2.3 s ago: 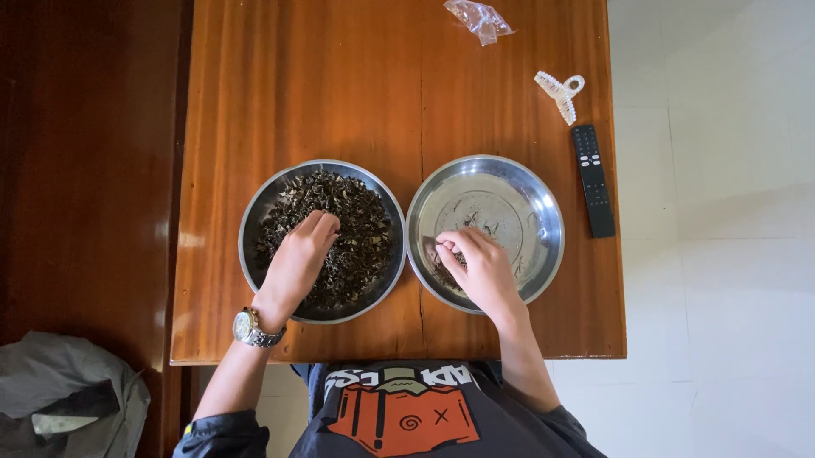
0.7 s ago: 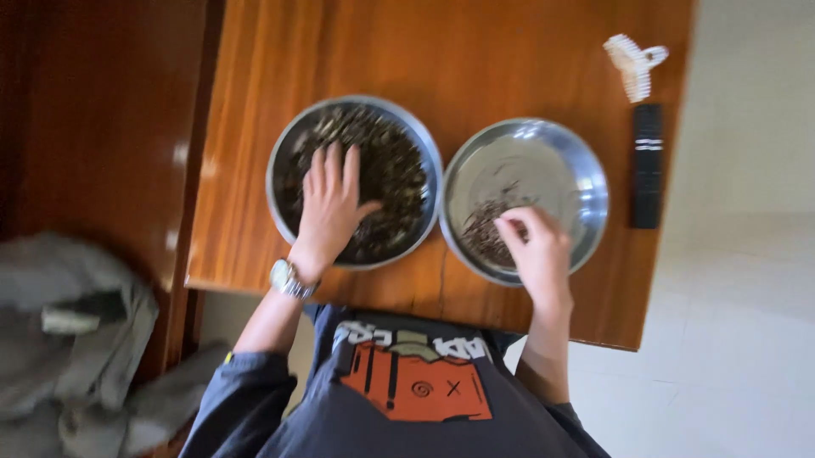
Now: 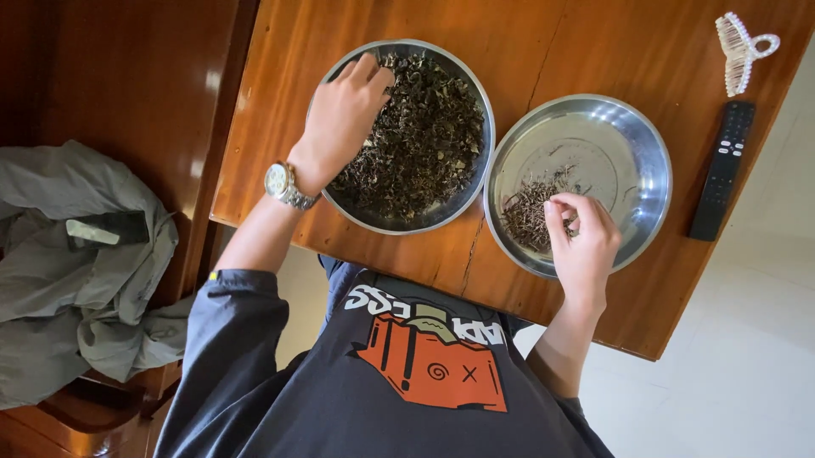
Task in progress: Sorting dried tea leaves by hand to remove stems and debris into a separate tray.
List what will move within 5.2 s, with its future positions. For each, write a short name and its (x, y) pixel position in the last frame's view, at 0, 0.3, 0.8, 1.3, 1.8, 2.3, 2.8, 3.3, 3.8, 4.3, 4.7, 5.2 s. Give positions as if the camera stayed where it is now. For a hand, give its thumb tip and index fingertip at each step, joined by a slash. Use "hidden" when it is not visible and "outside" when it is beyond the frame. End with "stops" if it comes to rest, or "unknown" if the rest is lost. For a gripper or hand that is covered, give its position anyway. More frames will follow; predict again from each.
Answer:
left hand: (384, 97)/(382, 84) (368, 80)/(387, 83) (365, 76)/(378, 89) (389, 91)/(377, 95) (441, 193)/(438, 196) (459, 152)/(452, 152) (452, 115)/(469, 94) (454, 115)/(465, 103) (429, 106)/(447, 100) (419, 125)/(424, 125) (421, 136)/(427, 136) (447, 171)/(460, 159)
right hand: (552, 201)/(555, 201) (548, 200)/(551, 198) (546, 200)/(550, 198) (547, 200)/(551, 200) (470, 206)/(478, 198) (509, 198)/(512, 197) (549, 204)/(553, 205) (556, 209)/(561, 211) (559, 208)/(564, 210) (548, 204)/(549, 204) (541, 205)/(542, 203) (511, 213)/(513, 206)

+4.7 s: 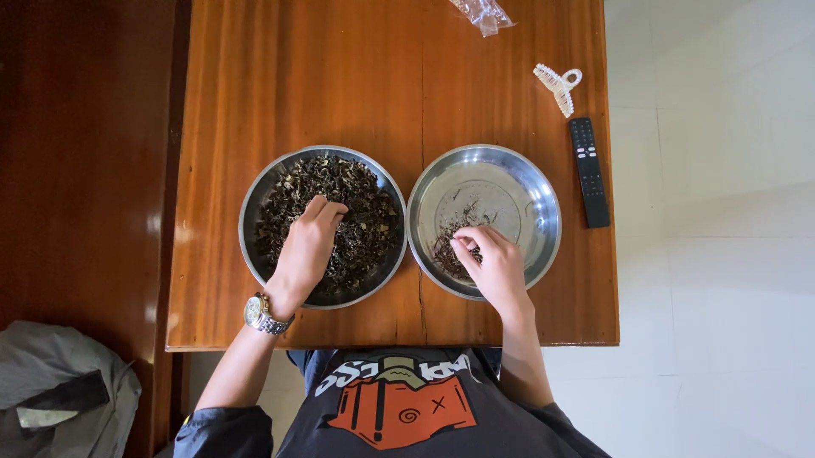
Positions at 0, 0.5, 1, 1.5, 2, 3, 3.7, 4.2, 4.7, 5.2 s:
left hand: (338, 216)/(344, 214) (367, 237)/(375, 224) (412, 262)/(417, 257) (299, 290)/(265, 265) (312, 278)/(280, 247) (299, 254)/(286, 246) (298, 251)/(290, 247) (305, 254)/(293, 247) (298, 246)/(293, 249) (296, 244)/(292, 248)
right hand: (457, 240)/(457, 238) (434, 254)/(434, 248) (425, 264)/(425, 259) (464, 240)/(468, 241) (462, 242)/(465, 240) (455, 244)/(455, 242) (450, 246)/(451, 243) stops

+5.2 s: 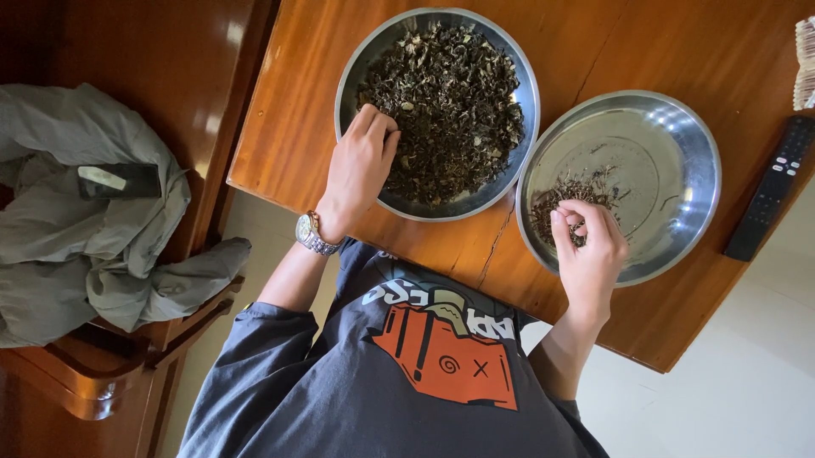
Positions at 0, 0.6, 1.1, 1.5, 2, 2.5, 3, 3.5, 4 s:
dried tea leaf with stem: hidden hidden (397, 125) (409, 112) (425, 139) (442, 172) (449, 175) (477, 213) hidden
left hand: (397, 132)/(391, 134) (403, 129)/(398, 126) (406, 127)/(402, 129) (415, 124)/(408, 137) (431, 147)/(427, 151) (435, 173)/(435, 175) (444, 183)/(442, 178) (474, 224)/(468, 226) (510, 242)/(501, 244)
right hand: (559, 210)/(563, 205) (555, 209)/(561, 205) (554, 209)/(559, 204) (526, 194)/(532, 191) (495, 191)/(501, 175) (453, 174)/(462, 168) (454, 177)/(456, 180) (475, 219)/(478, 218) (567, 224)/(563, 227)

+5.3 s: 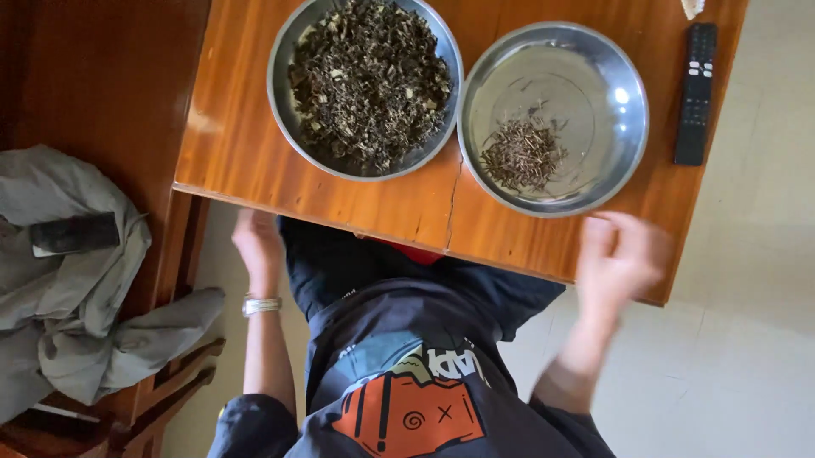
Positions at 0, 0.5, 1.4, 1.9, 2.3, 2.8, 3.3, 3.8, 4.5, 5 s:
left hand: (258, 209)/(266, 214) (199, 105)/(182, 122) (197, 110)/(197, 139) (199, 103)/(199, 130) (199, 107)/(199, 133) (198, 115)/(198, 140) (200, 100)/(205, 123) (231, 125)/(187, 100) (213, 116)/(193, 115) (208, 112)/(192, 109)
right hand: (598, 214)/(603, 219) (670, 223)/(679, 239) (671, 223)/(684, 239) (670, 220)/(676, 242) (671, 218)/(676, 238) (670, 223)/(682, 236) (669, 218)/(679, 232) stops

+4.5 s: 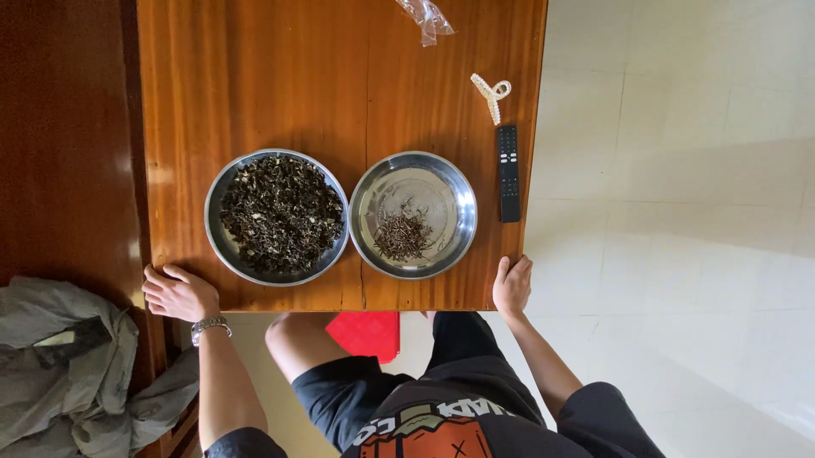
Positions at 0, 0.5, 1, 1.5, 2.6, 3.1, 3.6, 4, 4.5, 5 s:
left hand: (164, 267)/(148, 267) (160, 267)/(146, 264) (164, 264)/(144, 267) (168, 262)/(145, 267) (167, 242)/(154, 247) (168, 245)/(156, 250) (168, 244)/(155, 251) (164, 239)/(150, 243) (164, 235)/(148, 241) (165, 231)/(146, 238)

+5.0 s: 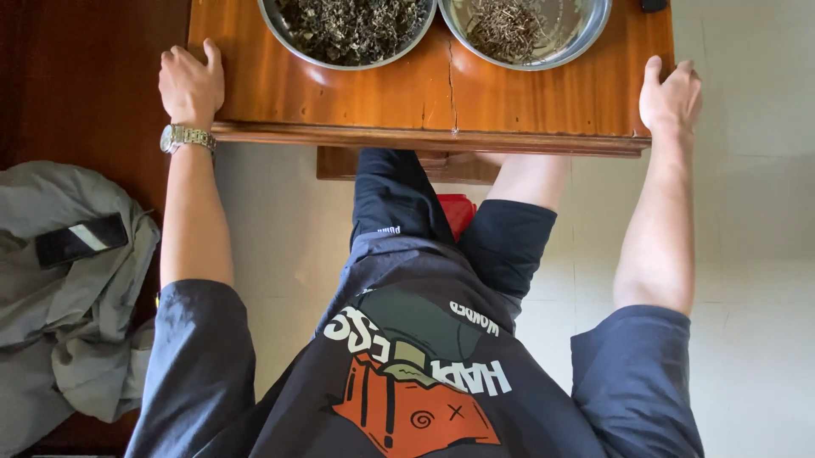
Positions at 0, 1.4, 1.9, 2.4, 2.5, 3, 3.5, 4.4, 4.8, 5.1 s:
red plastic stool: (456, 214) (436, 192) hidden hidden hidden hidden hidden hidden hidden hidden
left hand: (208, 38)/(187, 61) (216, 23)/(195, 53) (214, 19)/(195, 46) (206, 20)/(190, 39) (207, 11)/(179, 14) outside outside outside outside (420, 3)/(426, 3)
right hand: (658, 56)/(674, 70) (515, 203)/(510, 210) (503, 149)/(499, 156) (535, 174)/(534, 180) (535, 190)/(534, 188) (495, 161)/(504, 170) (494, 64)/(502, 75) (486, 40)/(494, 38) outside (438, 14)/(439, 20)

